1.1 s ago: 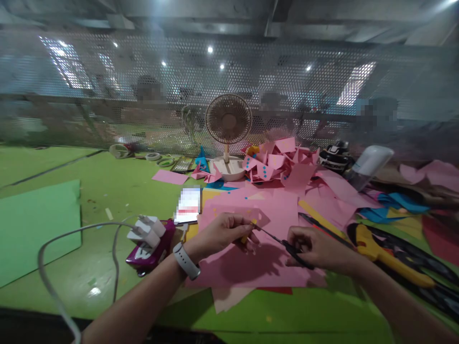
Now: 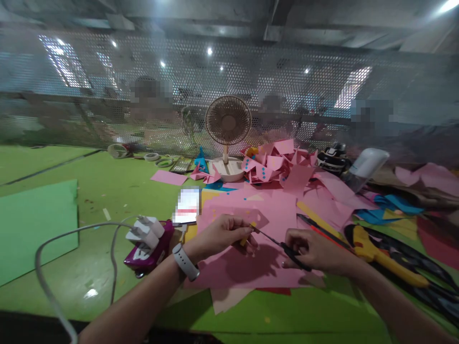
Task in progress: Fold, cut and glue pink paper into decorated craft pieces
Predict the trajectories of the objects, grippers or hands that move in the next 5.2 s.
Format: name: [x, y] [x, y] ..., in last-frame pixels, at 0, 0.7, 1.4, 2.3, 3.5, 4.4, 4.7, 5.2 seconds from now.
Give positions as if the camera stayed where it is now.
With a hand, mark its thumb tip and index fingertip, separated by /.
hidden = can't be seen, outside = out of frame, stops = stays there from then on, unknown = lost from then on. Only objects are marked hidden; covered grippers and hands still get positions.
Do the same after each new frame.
folded pink paper piece with yellow dots: [235, 214] [235, 214] [235, 214] [235, 214] [235, 214] [235, 214] [228, 208] [231, 205]
left hand: [257, 230]/[256, 241] [251, 222]/[257, 234] [254, 232]/[255, 243] [242, 212]/[250, 213] [242, 212]/[252, 219] [243, 218]/[239, 214] [243, 215]/[246, 220] [246, 216]/[250, 219]
right hand: [285, 265]/[293, 255] [285, 268]/[292, 258] [286, 271]/[292, 260] [295, 258]/[295, 251] [254, 220]/[253, 220] [254, 214]/[253, 213] [251, 218]/[249, 218] [258, 215]/[255, 214]

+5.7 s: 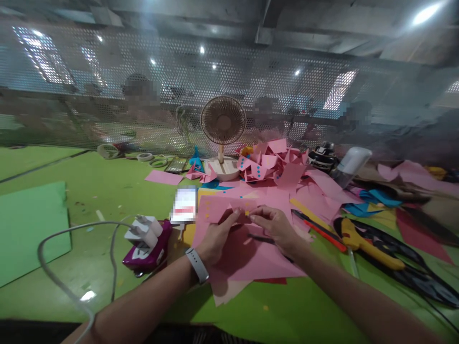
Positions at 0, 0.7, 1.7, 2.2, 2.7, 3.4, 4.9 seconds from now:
left hand: [240, 212]/[245, 214] [244, 212]/[248, 215] [251, 223]/[254, 220] [252, 225]/[252, 222] [252, 221]/[249, 226] [252, 222]/[252, 228] [239, 216]/[237, 225]
right hand: [251, 216]/[248, 216] [256, 220]/[254, 222] [258, 222]/[256, 224] [258, 225]/[254, 226] [260, 212]/[258, 211] [256, 217]/[254, 220] [281, 210]/[282, 213]

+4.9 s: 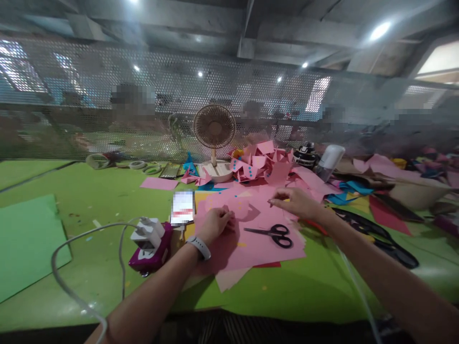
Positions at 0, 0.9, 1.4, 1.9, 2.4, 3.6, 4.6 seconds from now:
small yellow paper strip: [242, 245] hidden hidden hidden hidden [241, 209] [243, 208]
left hand: [235, 213]/[234, 221] [234, 242]/[232, 244] [233, 238]/[236, 241] [233, 236]/[236, 229] [238, 230]/[239, 224] [241, 210]/[242, 213] [244, 212]/[248, 215]
right hand: [272, 202]/[273, 206] [284, 237]/[279, 226] [281, 237]/[281, 232] [246, 239]/[242, 236] [246, 232]/[244, 233] [287, 242]/[282, 235] [275, 238]/[277, 231]

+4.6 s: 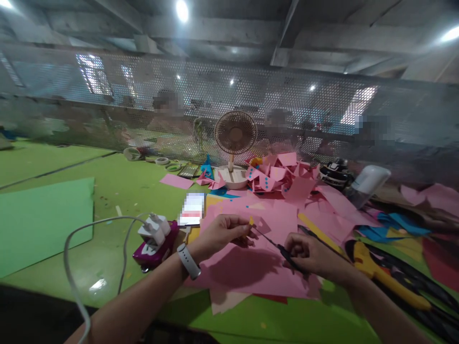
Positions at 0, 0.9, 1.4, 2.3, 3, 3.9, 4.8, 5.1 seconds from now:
black scissors: [281, 249] [283, 252] [283, 252] [278, 260] [272, 256] stops
small yellow paper strip: [251, 223] [251, 226] [250, 227] hidden [236, 260] stops
left hand: [252, 227]/[256, 232] [252, 232]/[255, 233] [251, 230]/[254, 234] [252, 230]/[252, 238] [246, 223]/[247, 231] [247, 222]/[248, 231] [250, 221]/[251, 228] [247, 221]/[248, 227]
right hand: [284, 265]/[288, 257] [285, 268]/[290, 260] [285, 268]/[290, 260] [282, 275]/[287, 267] [286, 266]/[284, 258] [362, 277]/[345, 260] [399, 297]/[381, 269] [391, 286]/[375, 257]

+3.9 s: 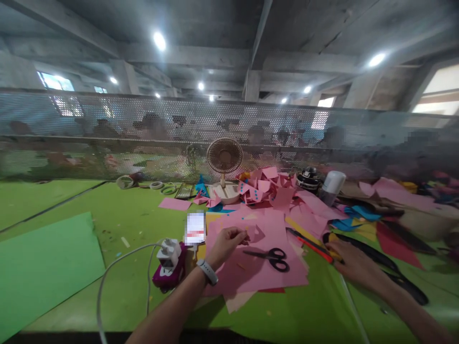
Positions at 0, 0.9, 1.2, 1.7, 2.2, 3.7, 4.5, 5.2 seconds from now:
yellow glue gun: [335, 251] [344, 249] [342, 248] [349, 234] [279, 226] [269, 224] [270, 225] [272, 226]
right hand: [338, 262]/[325, 251] [364, 272]/[351, 253] [358, 265]/[345, 244] [351, 246]/[349, 236] [281, 242]/[280, 244] [272, 243]/[265, 240] unknown

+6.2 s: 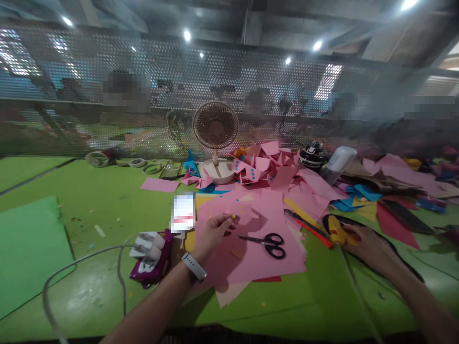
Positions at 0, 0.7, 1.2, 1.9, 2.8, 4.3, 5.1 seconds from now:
tiny yellow paper cutout: [234, 217] [237, 220] [239, 220] [239, 220] [247, 217] hidden [248, 214]
right hand: [343, 242]/[343, 230] [248, 218]/[246, 219] [244, 219]/[244, 220] [244, 220]/[243, 223] [250, 217]/[248, 218] [252, 217]/[253, 217] [250, 213]/[253, 217]

